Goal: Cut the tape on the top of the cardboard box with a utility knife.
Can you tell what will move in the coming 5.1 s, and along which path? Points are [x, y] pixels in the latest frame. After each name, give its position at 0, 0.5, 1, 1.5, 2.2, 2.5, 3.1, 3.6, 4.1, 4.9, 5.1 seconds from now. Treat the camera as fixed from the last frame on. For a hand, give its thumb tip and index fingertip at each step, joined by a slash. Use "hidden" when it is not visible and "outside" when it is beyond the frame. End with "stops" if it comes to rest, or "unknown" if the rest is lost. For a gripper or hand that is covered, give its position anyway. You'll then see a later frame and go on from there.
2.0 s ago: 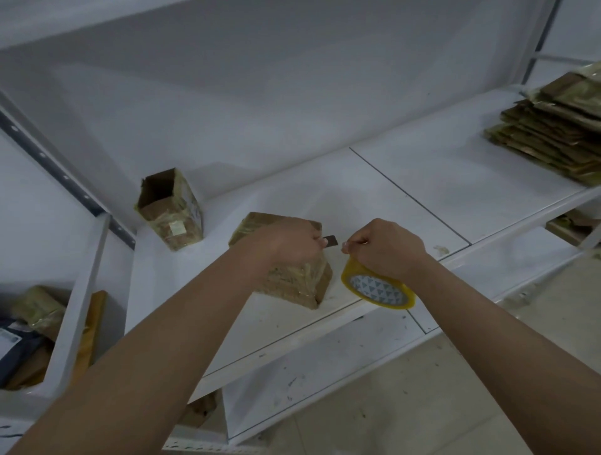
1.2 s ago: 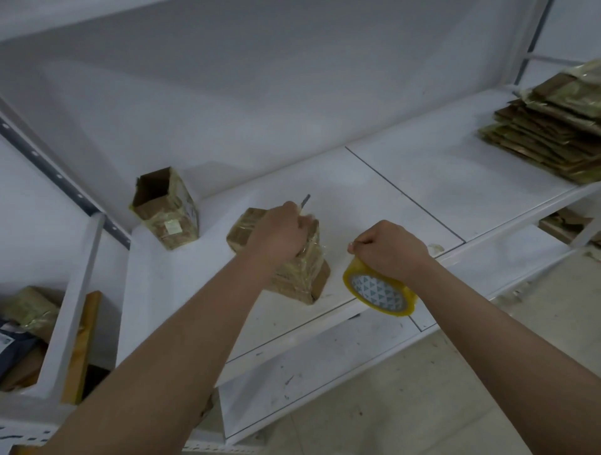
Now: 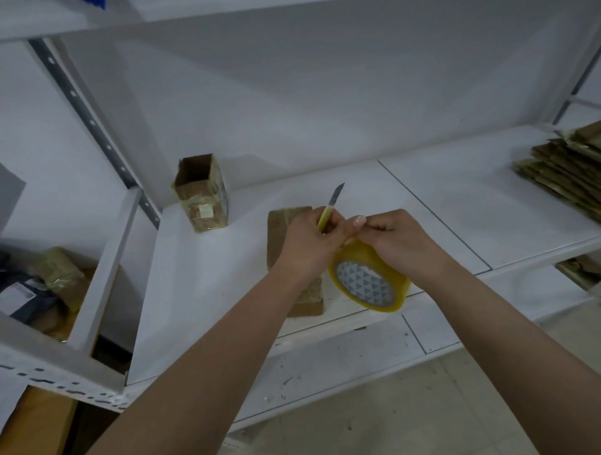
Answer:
yellow tape roll: [368, 278] [357, 259] [390, 270] [362, 293] [354, 301] [359, 301] [388, 302] [395, 303] [396, 311] [400, 291] [399, 287]
yellow utility knife: [328, 212] [279, 208] [216, 256] [251, 276] [272, 202] [322, 216] [339, 226] [346, 264] [335, 225] [312, 225] [327, 231]
taped brown cardboard box: [291, 258] [291, 258] [291, 258] [291, 258] [291, 258] [291, 258] [291, 258] [291, 258] [291, 258] [312, 259] [303, 254]
left hand: [362, 217]/[346, 233] [294, 209]/[276, 231] [231, 246]/[225, 272] [263, 265]/[268, 288] [275, 204]/[283, 228] [320, 212]/[324, 242] [338, 222]/[333, 252] [342, 256]/[322, 269] [331, 248]/[321, 242] [306, 248]/[321, 219] [330, 244]/[334, 216]
right hand: [351, 221]/[344, 239] [344, 209]/[340, 227] [344, 239]/[359, 238] [323, 264]/[338, 263] [326, 259]/[334, 267] [334, 267]/[331, 263] [357, 264]/[351, 274] [360, 257]/[359, 268] [365, 270]/[362, 275] [379, 246]/[375, 254] [377, 242]/[372, 249]

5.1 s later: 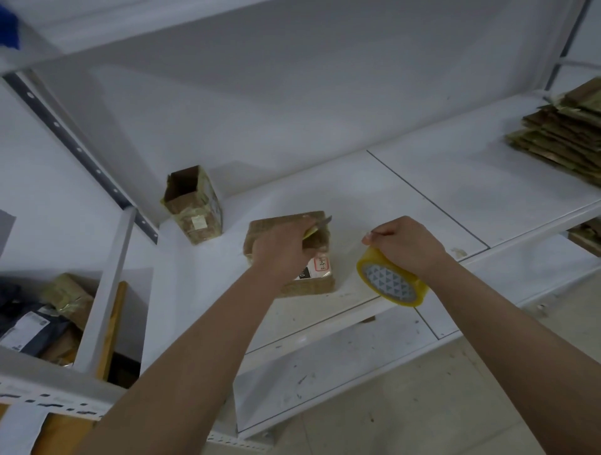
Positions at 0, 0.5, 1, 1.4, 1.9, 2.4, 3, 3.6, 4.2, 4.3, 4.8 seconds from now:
yellow tape roll: [391, 278] [380, 275] [346, 279] [332, 270] [364, 253] [341, 285] [335, 298] [339, 301] [363, 296] [365, 294] [365, 303]
yellow utility knife: [314, 229] [301, 246] [266, 233] [248, 236] [211, 273] [238, 287] [209, 270] [283, 229] [307, 264] [310, 266] [294, 234]
taped brown cardboard box: [293, 255] [291, 260] [278, 262] stops
left hand: [318, 242]/[319, 213] [298, 275]/[314, 241] [300, 219]/[305, 244] [280, 235]/[263, 255] [234, 262]/[226, 290] [249, 274]/[259, 298] [223, 253]/[227, 279] [285, 231]/[287, 257] [307, 259]/[292, 279] [308, 261]/[294, 278] [294, 240]/[290, 254]
right hand: [364, 234]/[361, 242] [348, 233]/[345, 237] [310, 233]/[307, 246] [312, 226]/[310, 227] [319, 234]/[336, 231] [305, 262]/[312, 261] [302, 267]/[313, 269] [310, 269]/[308, 265] [327, 263]/[326, 275] [327, 260]/[335, 273] [330, 263]/[340, 283]

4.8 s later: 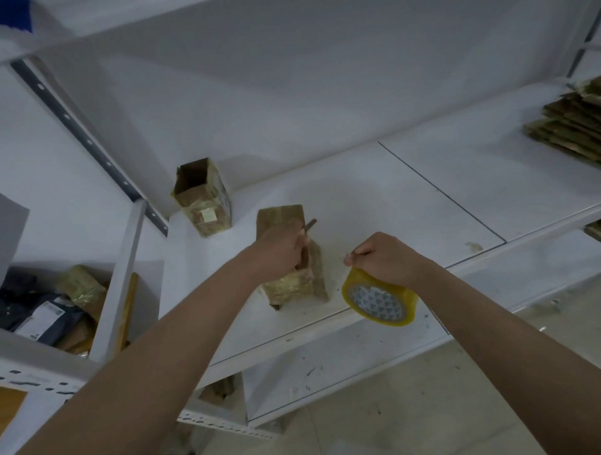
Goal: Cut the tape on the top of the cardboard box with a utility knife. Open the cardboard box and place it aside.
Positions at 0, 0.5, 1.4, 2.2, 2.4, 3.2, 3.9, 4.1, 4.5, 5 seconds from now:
yellow tape roll: [378, 297] [391, 269] [355, 233] [312, 287] stops
yellow utility knife: [307, 227] [305, 219] [228, 223] [211, 300] [208, 315] stops
taped brown cardboard box: [289, 256] [289, 256] [289, 256] [289, 256] [286, 252] [274, 254] [281, 262] [293, 262] [300, 256] [289, 275]
left hand: [306, 234]/[302, 247] [327, 243]/[298, 226] [247, 218]/[251, 222] [273, 256]/[267, 240] [277, 274]/[271, 248] [220, 226]/[230, 202] [221, 209]/[252, 206] [230, 208]/[260, 205] [247, 202]/[274, 196] [234, 199]/[271, 205]
right hand: [342, 256]/[353, 277] [360, 225]/[355, 234] [369, 223]/[368, 199] [284, 251]/[289, 226] [290, 271]/[290, 234] [283, 243]/[286, 219] [315, 182]/[293, 176] [291, 191]/[264, 191] [305, 198]/[293, 199] [302, 289]/[285, 189]

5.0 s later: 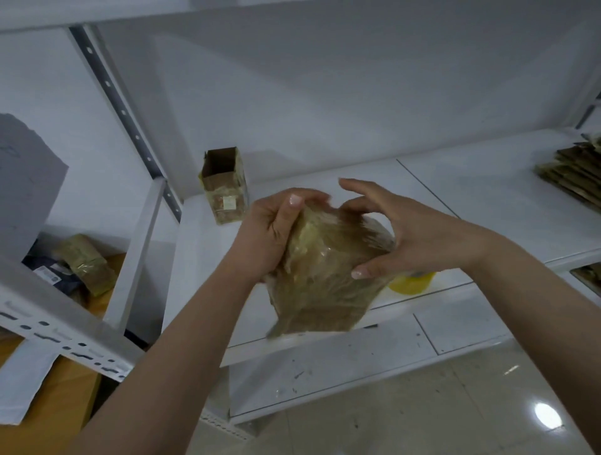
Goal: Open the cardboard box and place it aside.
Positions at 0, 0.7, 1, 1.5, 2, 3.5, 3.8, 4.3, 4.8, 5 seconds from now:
taped brown cardboard box: [324, 267] [313, 230] [316, 230] [319, 233] [324, 250] [319, 255] [324, 257] [316, 244] [326, 251] [329, 254]
left hand: [294, 185]/[323, 197] [289, 173]/[319, 182] [319, 190]/[315, 169] [280, 175]/[312, 172] [300, 190]/[306, 188] [307, 197]/[305, 171] [306, 198]/[306, 171] [295, 196]/[308, 192] [302, 201]/[322, 191] [316, 213]/[324, 183]
right hand: [352, 279]/[336, 184] [332, 205]/[330, 189] [327, 193]/[330, 183] [336, 194]/[336, 178] [326, 199]/[331, 183] [329, 202]/[324, 178] [327, 194]/[316, 187] [341, 199]/[330, 185] [371, 165]/[359, 187] [373, 177]/[369, 190]

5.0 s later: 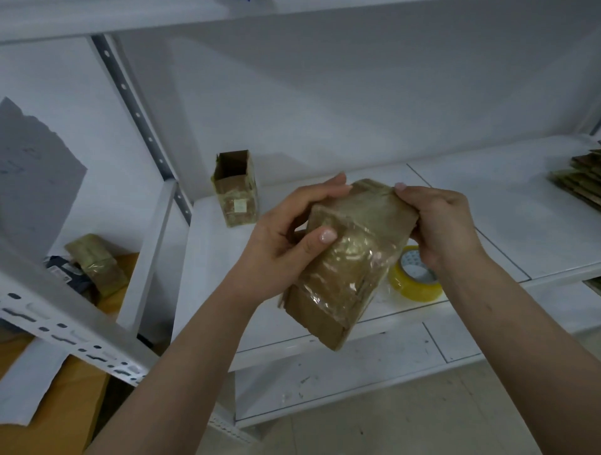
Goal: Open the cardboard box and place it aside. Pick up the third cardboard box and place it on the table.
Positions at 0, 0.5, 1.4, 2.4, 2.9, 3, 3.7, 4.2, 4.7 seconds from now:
taped brown cardboard box: [347, 261] [314, 244] [313, 254] [289, 195] [273, 184] stops
left hand: [339, 221]/[345, 190] [268, 183]/[284, 190] [278, 241]/[292, 245] [228, 199]/[229, 193] [225, 192]/[226, 188] [231, 189]/[233, 179] [411, 225]/[414, 214] outside outside
right hand: [391, 184]/[388, 197] [382, 244]/[351, 203] [315, 234]/[316, 257] [296, 175]/[300, 194] [276, 181]/[288, 186] [280, 179]/[291, 172] [445, 241]/[455, 222] outside outside

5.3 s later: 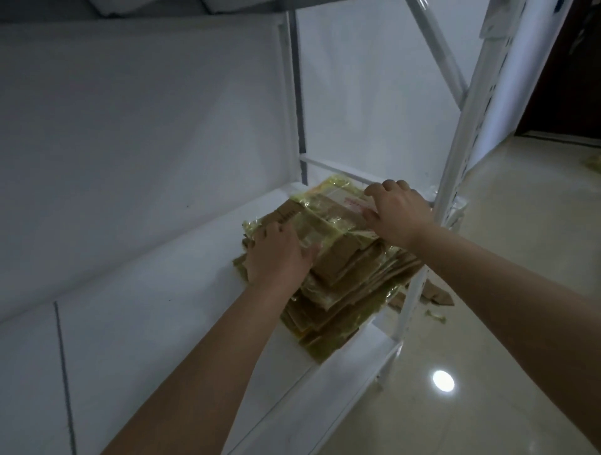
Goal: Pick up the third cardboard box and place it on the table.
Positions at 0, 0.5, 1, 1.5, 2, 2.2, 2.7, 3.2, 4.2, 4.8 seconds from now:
cardboard box with red-and-white label: [324, 220] [324, 224] [353, 187] [349, 205] outside outside hidden hidden hidden hidden
left hand: [318, 238]/[287, 228] [326, 261]/[277, 242] [306, 202]/[301, 214] [276, 214]/[254, 198] outside outside unknown
right hand: [364, 206]/[370, 192] [359, 190]/[381, 194] [405, 165]/[425, 164] [434, 205]/[464, 195] outside outside unknown

